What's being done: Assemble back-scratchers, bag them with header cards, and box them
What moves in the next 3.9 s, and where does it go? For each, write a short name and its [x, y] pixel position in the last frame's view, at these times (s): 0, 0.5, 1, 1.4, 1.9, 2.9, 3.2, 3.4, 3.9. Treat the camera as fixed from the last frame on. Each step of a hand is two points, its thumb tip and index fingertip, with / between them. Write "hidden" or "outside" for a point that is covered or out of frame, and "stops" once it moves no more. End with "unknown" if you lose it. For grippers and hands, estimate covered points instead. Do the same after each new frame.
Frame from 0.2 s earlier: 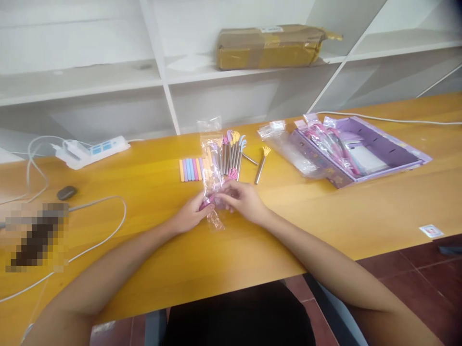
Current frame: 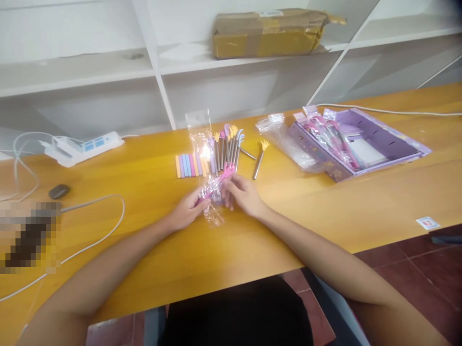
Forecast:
pink back-scratcher: [216, 186] [236, 174] [221, 197] [222, 196] [221, 194] [206, 186] [204, 188] [200, 190] [187, 183]
clear plastic bag: [206, 163] [182, 149] [154, 146] [156, 157] [163, 161] [160, 166] [160, 160] [165, 167] [168, 172]
left hand: [211, 200]/[212, 197] [198, 187]/[205, 193] [183, 178]/[192, 180] [184, 178]/[192, 180] [192, 184]/[199, 185] [182, 178]/[189, 183] [189, 181]/[197, 188] [202, 189]/[205, 204] [176, 172]/[182, 178]
right hand: [221, 180]/[224, 188] [239, 168]/[233, 175] [216, 197]/[217, 204] [217, 194]/[217, 200] [218, 194]/[215, 197] [218, 193]/[214, 194] [215, 196]/[215, 201] [214, 200]/[212, 201] [218, 201]/[214, 201]

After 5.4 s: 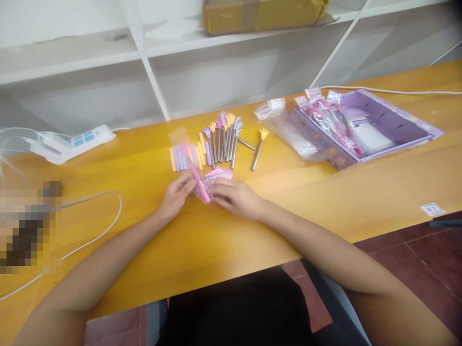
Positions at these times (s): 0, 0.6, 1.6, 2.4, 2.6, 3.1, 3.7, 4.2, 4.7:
pink back-scratcher: [196, 175] [185, 171] [192, 168] [199, 173] [201, 176] [221, 204] [221, 246] [221, 248] [220, 252]
clear plastic bag: [192, 168] [181, 167] [186, 160] [192, 157] [197, 165] [223, 193] [221, 248] [222, 253] [221, 256]
left hand: [195, 182]/[202, 183] [191, 176]/[191, 174] [211, 201]/[206, 183] [209, 202]/[209, 188] [208, 202]/[208, 191] [216, 230]/[208, 226] [205, 190]/[201, 182] [206, 189]/[204, 186] [202, 183]/[200, 184]
right hand: [211, 198]/[206, 199] [210, 204]/[207, 201] [210, 197]/[208, 186] [209, 200]/[215, 209] [210, 198]/[223, 209] [218, 179]/[216, 184] [203, 209]/[205, 214] [217, 192]/[219, 178] [221, 185]/[221, 180]

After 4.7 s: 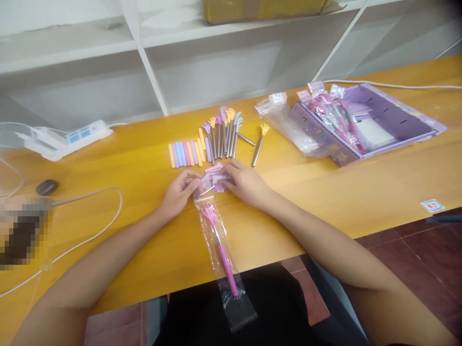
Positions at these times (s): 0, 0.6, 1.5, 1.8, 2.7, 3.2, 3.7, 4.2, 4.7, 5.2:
pink and purple header card: [217, 181] [220, 182] [211, 180] [212, 181] [213, 176] [209, 183] [207, 186] stops
left hand: [202, 179]/[200, 181] [199, 178]/[200, 181] [199, 180]/[200, 181] [206, 188]/[204, 183] [200, 180]/[198, 182] [199, 179]/[197, 182] [198, 180]/[197, 183] [200, 180]/[198, 183] [197, 179]/[196, 182] [196, 176]/[194, 180]
right hand: [221, 181]/[221, 177] [217, 189]/[221, 178] [215, 187]/[219, 186] [216, 182]/[220, 182] [218, 178]/[219, 176] [218, 181]/[206, 177] [217, 186]/[206, 181] stops

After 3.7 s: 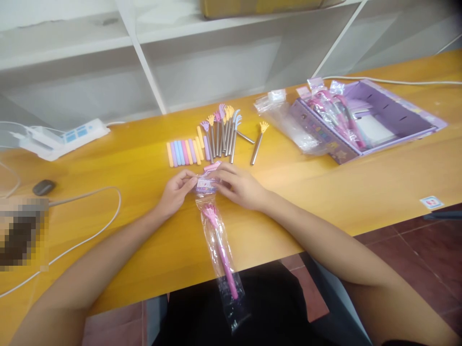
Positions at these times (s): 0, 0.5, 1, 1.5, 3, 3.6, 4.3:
pink back-scratcher: [220, 249] [220, 248] [218, 248] [216, 246] [208, 243] [204, 248] [205, 242]
clear plastic bag: [221, 253] [220, 252] [218, 251] [216, 249] [208, 246] [204, 250] [205, 245]
left hand: [196, 179]/[195, 182] [198, 179]/[197, 182] [195, 178]/[195, 181] [195, 175]/[192, 179] [192, 172]/[188, 176] [196, 175]/[192, 180] [205, 189]/[205, 177]
right hand: [215, 185]/[205, 180] [217, 186]/[205, 186] [217, 187]/[208, 185] [218, 187]/[205, 183] [216, 189]/[204, 181] [215, 194]/[200, 186] [220, 182]/[202, 175]

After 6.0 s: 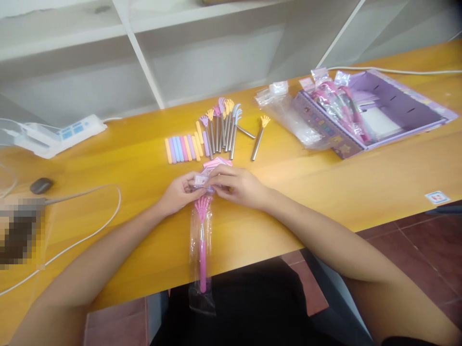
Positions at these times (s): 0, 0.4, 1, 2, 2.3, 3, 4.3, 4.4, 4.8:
pink back-scratcher: [203, 241] [203, 243] [205, 242] [213, 213] [259, 107] hidden [339, 107] stops
clear plastic bag: [202, 244] [202, 244] [204, 245] [213, 215] [267, 66] hidden [337, 105] stops
pink and purple header card: [202, 181] [201, 183] [203, 183] [187, 168] outside hidden hidden hidden hidden
left hand: [210, 191]/[208, 183] [205, 183]/[206, 182] [204, 182]/[208, 182] [183, 165]/[186, 163] [174, 164]/[188, 164] [188, 173]/[194, 172] [168, 165]/[166, 156] [169, 166]/[165, 155] [167, 165]/[160, 153]
right hand: [213, 187]/[206, 188] [213, 190]/[206, 187] [216, 185]/[210, 188] [200, 202]/[206, 195] [257, 111]/[268, 114] unknown

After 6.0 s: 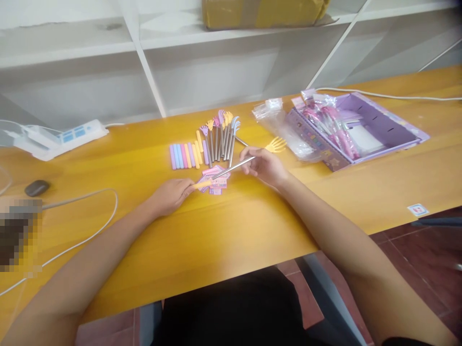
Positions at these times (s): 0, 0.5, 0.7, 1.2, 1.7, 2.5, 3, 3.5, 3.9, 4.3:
metal back-scratcher shaft with yellow claw: [249, 160] [250, 162] [250, 163] [247, 162] [248, 164] [248, 165] [247, 167] [240, 165] [252, 166] [251, 169]
yellow handle grip: [201, 185] [199, 185] [199, 185] [197, 184] [197, 185] [195, 185] [194, 185] [199, 187] [208, 192] [210, 193]
left hand: [194, 187]/[194, 193] [193, 186]/[192, 191] [195, 187]/[192, 191] [194, 185]/[191, 191] [194, 187]/[191, 193] [192, 186]/[187, 194] [192, 187]/[190, 194] [200, 191]/[200, 194] [204, 193]/[206, 202] [207, 195]/[208, 203]
right hand: [248, 153]/[242, 161] [248, 157]/[242, 164] [248, 157]/[242, 164] [246, 155]/[238, 164] [245, 157]/[237, 166] [243, 157]/[234, 167] [242, 160]/[232, 169] [261, 131]/[245, 153] [275, 131]/[255, 152] [273, 134]/[252, 155]

